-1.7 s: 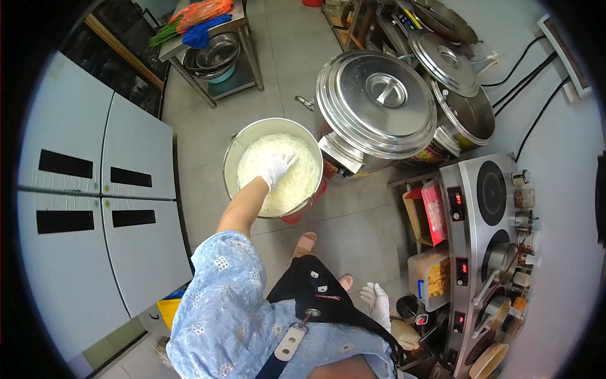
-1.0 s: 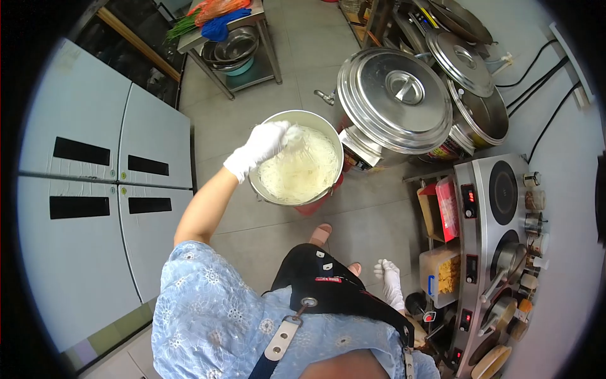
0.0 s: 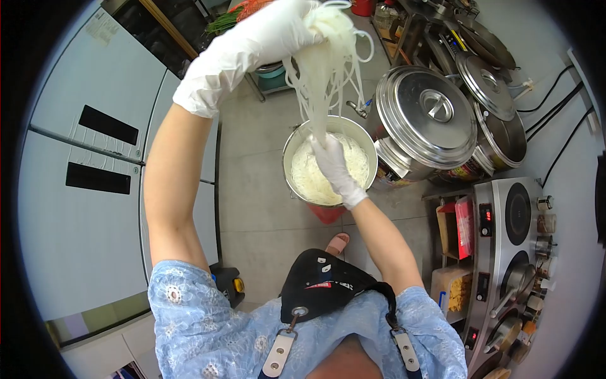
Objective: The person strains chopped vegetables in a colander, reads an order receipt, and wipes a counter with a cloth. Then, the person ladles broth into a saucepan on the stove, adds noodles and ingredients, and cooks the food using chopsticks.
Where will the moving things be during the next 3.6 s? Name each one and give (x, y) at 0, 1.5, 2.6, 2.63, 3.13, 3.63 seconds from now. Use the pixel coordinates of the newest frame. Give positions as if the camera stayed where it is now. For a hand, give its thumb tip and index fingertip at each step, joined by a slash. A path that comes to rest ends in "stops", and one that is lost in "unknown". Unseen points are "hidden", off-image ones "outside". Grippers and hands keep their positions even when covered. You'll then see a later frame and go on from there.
bunch of white rice noodles: (327, 55) (318, 130) (326, 128) (326, 127) (320, 75) (315, 22)
left hand: (319, 39)/(329, 31) (315, 133)/(319, 124) (334, 133)/(335, 121) (335, 132)/(336, 120) (328, 62)/(329, 42) outside
right hand: (307, 144)/(312, 136) (342, 141)/(344, 141) (332, 127)/(334, 128) (332, 126)/(334, 127) (388, 139)/(386, 141) (330, 149)/(372, 103)

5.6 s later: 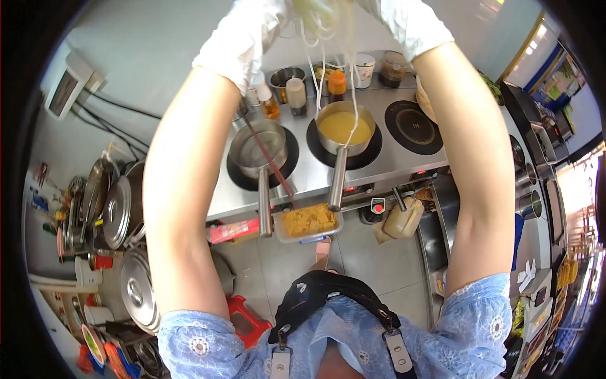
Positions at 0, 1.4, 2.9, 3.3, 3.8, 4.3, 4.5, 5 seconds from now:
bunch of white rice noodles: (324, 19) (346, 128) stops
pair of long brown wooden chopsticks: (267, 155) (267, 155) (373, 56) (397, 51) (350, 53) (321, 63) (330, 57) (365, 46)
golden fried tofu puff: hidden hidden (330, 79) (334, 65) (341, 132) stops
clump of dark wood ear mushroom strips: hidden hidden hidden hidden hidden (290, 84) (290, 76) (295, 54)
left hand: outside (243, 132)/(246, 132) (237, 178)/(244, 177) (243, 173)/(248, 172) (246, 171)/(251, 171) (237, 187)/(242, 186) (239, 179)/(244, 179) (249, 176)/(254, 175)
right hand: outside (304, 119)/(299, 116) (357, 51)/(359, 53) (397, 41)/(392, 41) (335, 47)/(335, 47) (307, 58)/(308, 59) (314, 52)/(314, 55) (352, 36)/(348, 36)

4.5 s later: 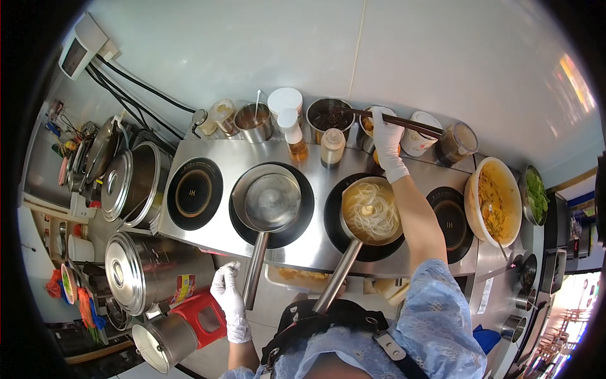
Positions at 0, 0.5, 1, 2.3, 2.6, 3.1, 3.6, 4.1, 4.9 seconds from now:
pair of long brown wooden chopsticks: (393, 119) (451, 153) (482, 245) (412, 310) (383, 293) (448, 266) (475, 222) (476, 221) (457, 224)
clump of dark wood ear mushroom strips: (335, 113) (349, 98) (381, 153) (366, 209) stops
metal serving ladle: (498, 243) (498, 243) (498, 243) (498, 243) (498, 243) (510, 226) (506, 230) (508, 238) (526, 233)
scoop of yellow bamboo shoot strips: hidden hidden hidden hidden hidden hidden hidden (484, 225) (503, 213)
left hand: (228, 268)/(234, 266) (239, 270)/(245, 267) (257, 279)/(263, 274) (368, 295)/(377, 298) (377, 264)/(388, 273) (462, 243)/(462, 246) (484, 213)/(478, 216) (485, 214)/(480, 216) (470, 215)/(466, 212)
right hand: (375, 111)/(373, 113) (439, 136)/(434, 132) (482, 230)/(477, 225) (407, 296)/(407, 289) (441, 299)/(451, 289) (513, 229)/(513, 228) (507, 236)/(505, 235) (513, 238)/(510, 238) (536, 239)/(532, 237)

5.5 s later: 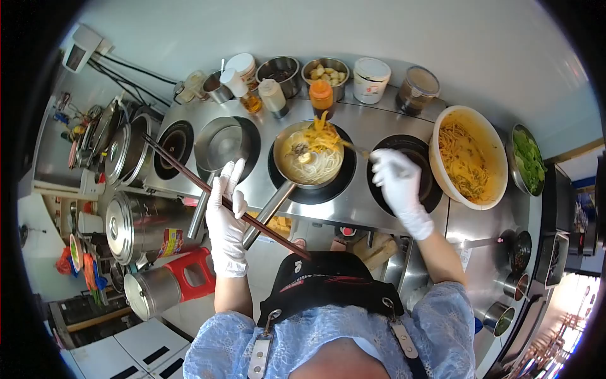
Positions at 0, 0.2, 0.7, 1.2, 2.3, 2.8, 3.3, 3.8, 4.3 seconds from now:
bunch of white rice noodles: (312, 160) (312, 160) (312, 160) (312, 160) (312, 160) (303, 161) (298, 166) (296, 160) (289, 166)
pair of long brown wooden chopsticks: (223, 201) (217, 214) (240, 209) (303, 204) (341, 187) (340, 171) (339, 160) (325, 147) (338, 173)
metal serving ladle: (350, 146) (318, 170) (465, 172) (472, 195) (460, 189) stops
scoop of yellow bamboo shoot strips: (322, 135) (297, 157) (299, 162) (299, 162) (299, 162) (292, 158) (281, 154) (282, 148) (283, 155)
left hand: (217, 175)/(232, 164) (211, 191)/(224, 179) (232, 183)/(247, 174) (297, 171)/(316, 167) (226, 240)/(227, 231) (196, 252)/(200, 245) unknown
right hand: (381, 163)/(374, 160) (335, 201)/(328, 189) (486, 197)/(480, 191) (470, 211)/(474, 207) (328, 185)/(326, 178) (334, 173)/(333, 167) (325, 161)/(329, 160) (313, 147)/(315, 144) (333, 168)/(334, 162)

